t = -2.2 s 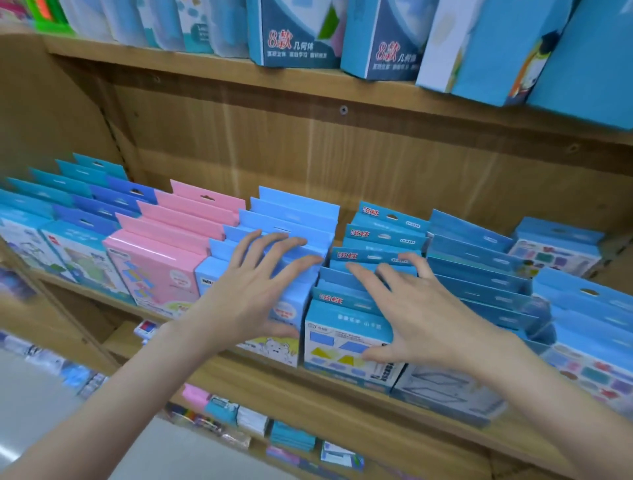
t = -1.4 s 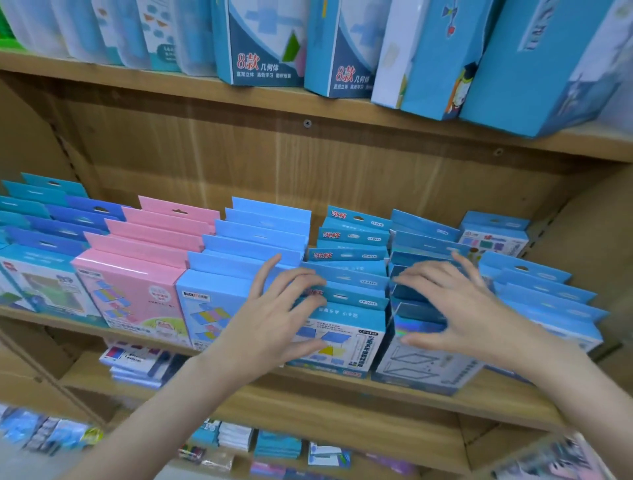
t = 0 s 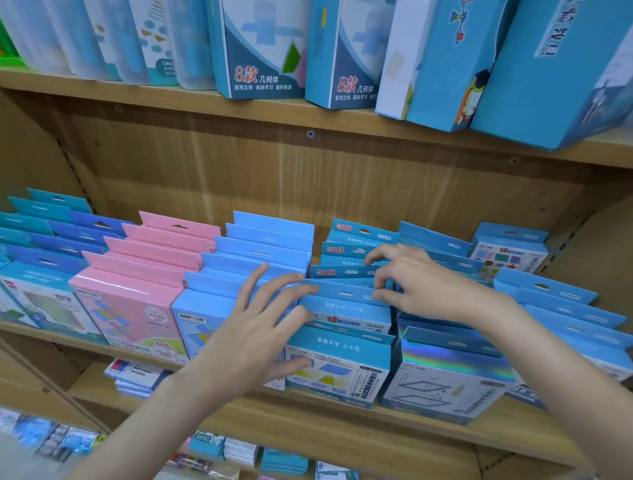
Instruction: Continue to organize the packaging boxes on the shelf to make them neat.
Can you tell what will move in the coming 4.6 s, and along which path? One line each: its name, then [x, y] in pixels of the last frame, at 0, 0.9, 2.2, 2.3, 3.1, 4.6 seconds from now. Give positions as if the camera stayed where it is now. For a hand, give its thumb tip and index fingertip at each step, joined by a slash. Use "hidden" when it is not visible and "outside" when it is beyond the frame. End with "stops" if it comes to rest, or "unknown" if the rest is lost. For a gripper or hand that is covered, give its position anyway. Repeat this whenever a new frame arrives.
light blue box with colorful shapes: [346, 312] [347, 315] [357, 283] [372, 264] outside [529, 392]
teal box with yellow and blue shapes: [336, 366] [337, 369] [338, 362] [339, 363] [318, 351] [339, 355]
teal box with red logo: [343, 274] [343, 274] [343, 274] [343, 274] [343, 274] [346, 294]
left hand: [312, 359]/[299, 320] [312, 367]/[302, 333] [317, 352]/[310, 301] [316, 353]/[309, 298] [450, 378]/[441, 322] [328, 353]/[310, 281]
right hand: [364, 288]/[371, 293] [366, 278]/[372, 285] [387, 244]/[384, 251] [415, 214]/[415, 231] outside [352, 286]/[361, 288]

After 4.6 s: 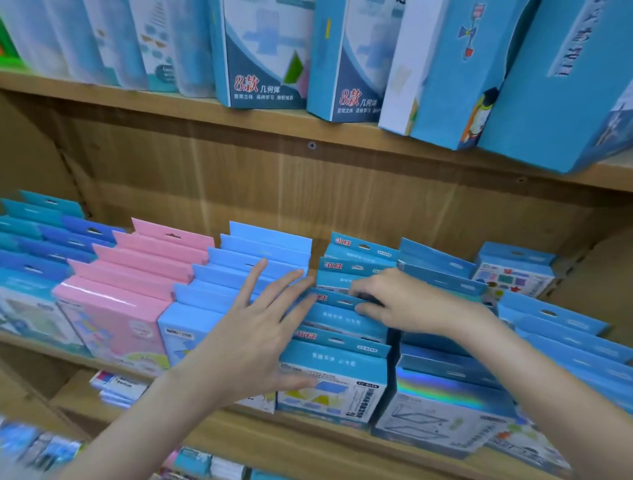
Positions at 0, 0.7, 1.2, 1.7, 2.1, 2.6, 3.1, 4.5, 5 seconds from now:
teal box with yellow and blue shapes: [331, 381] [332, 379] [331, 378] [332, 389] [331, 392] [329, 395] [332, 394] [327, 392] [343, 394]
teal box with red logo: [341, 315] [347, 316] [347, 316] [349, 335] [350, 335] [349, 337] [352, 329] stops
teal box with red logo: [336, 283] [337, 285] [338, 284] [351, 309] [353, 310] [351, 312] [349, 313] [359, 318] [359, 318]
teal box with red logo: [348, 269] [336, 270] [338, 268] [330, 293] [330, 295] [326, 295] [325, 297] [345, 303] [345, 303]
teal box with red logo: [363, 251] [330, 251] [333, 260] [332, 280] [332, 280] [332, 282] [330, 283] [356, 289] [356, 289]
box with holographic top: [442, 416] [442, 416] [442, 416] [442, 416] [442, 416] [442, 416] [442, 416] [442, 416] [427, 416]
left hand: [320, 379]/[305, 299] [321, 377]/[309, 315] [311, 376]/[308, 319] [310, 392]/[312, 315] [311, 387]/[295, 332] [307, 389]/[291, 335] [305, 385]/[286, 330] [319, 373]/[286, 330] [349, 426]/[364, 316]
right hand: [348, 305]/[358, 309] [344, 299]/[332, 267] [343, 301]/[314, 248] [331, 302]/[321, 300] [332, 305]/[320, 300] [331, 309]/[318, 288] [329, 313]/[316, 292] [442, 359]/[424, 283] [434, 424]/[419, 308]

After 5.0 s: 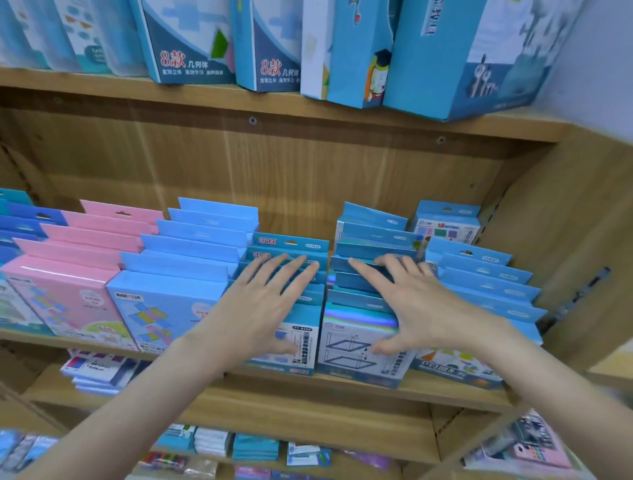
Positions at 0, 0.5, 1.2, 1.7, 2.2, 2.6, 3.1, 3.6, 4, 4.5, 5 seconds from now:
light blue box with colorful shapes: [465, 361] [465, 361] [465, 361] [465, 361] [465, 361] [465, 361] [465, 361] [465, 361] [465, 361] [462, 342] [457, 352]
teal box with yellow and blue shapes: [292, 338] [293, 336] [293, 339] [276, 344] stops
left hand: [295, 362]/[304, 267] [295, 351]/[303, 269] [318, 341]/[303, 271] [344, 259]/[331, 224] [341, 259]/[330, 230] [342, 243]/[347, 228] [334, 237]/[343, 239] [336, 238]/[345, 231] [341, 229]/[347, 221] [392, 344]/[410, 263] [393, 340]/[408, 261]
right hand: [363, 348]/[347, 252] [352, 345]/[347, 249] [366, 352]/[390, 276] [352, 265]/[366, 230] [350, 268]/[359, 241] [380, 209]/[376, 193] [382, 219]/[365, 225] [377, 223]/[361, 227] [405, 213]/[397, 205] [461, 340]/[447, 256] [453, 351]/[432, 275]

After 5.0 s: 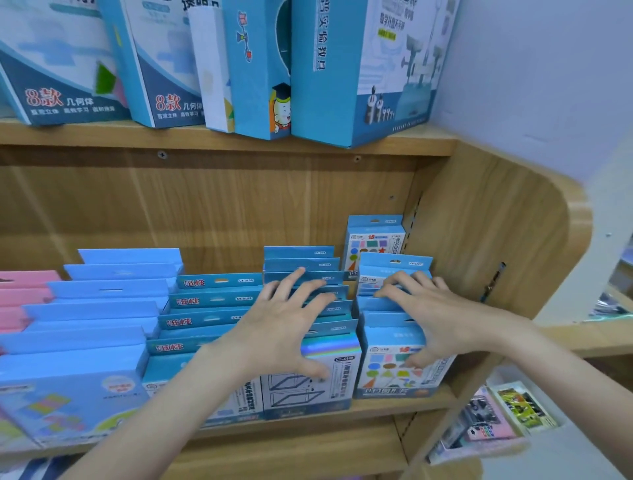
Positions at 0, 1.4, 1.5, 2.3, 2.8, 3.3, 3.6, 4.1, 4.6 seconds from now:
light blue box with colorful shapes: [401, 361] [397, 370] [395, 370] [390, 373] [395, 370] [400, 367] stops
light blue box with colorful shapes: [374, 240] [374, 240] [374, 240] [374, 240] [374, 240] [374, 240] [374, 240] [370, 243] [368, 253]
light blue box with hang tab: [394, 264] [394, 264] [394, 264] [394, 264] [394, 264] [379, 268] [371, 268] [379, 272] [379, 272]
left hand: [337, 367]/[341, 282] [336, 367]/[339, 280] [337, 366]/[340, 280] [365, 277]/[369, 276] [365, 286]/[366, 284] [329, 270]/[333, 261] [330, 269]/[334, 264] [335, 257]/[339, 249] [335, 259]/[337, 252]
right hand: [394, 364]/[366, 292] [394, 384]/[371, 284] [394, 392]/[381, 296] [398, 408]/[400, 334] [385, 381]/[384, 305] [387, 256]/[366, 259] [361, 261]/[349, 262] [375, 241]/[363, 208] [368, 266]/[356, 251]

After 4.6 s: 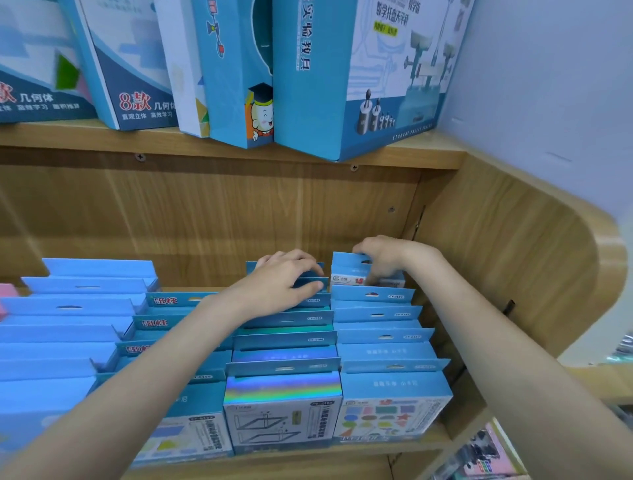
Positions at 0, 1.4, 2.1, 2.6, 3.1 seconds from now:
light blue box with colorful shapes: [390, 408] [390, 408] [384, 417] [377, 418] [410, 414]
light blue box with colorful shapes: [361, 272] [365, 286] stops
left hand: [323, 280]/[327, 270] [325, 318]/[334, 279] [296, 427]/[285, 358] [291, 432]/[287, 351] [213, 417]/[188, 335]
right hand: [362, 286]/[350, 267] [368, 295]/[364, 265] [377, 413]/[368, 330] [374, 454]/[372, 331] [243, 428]/[272, 311]

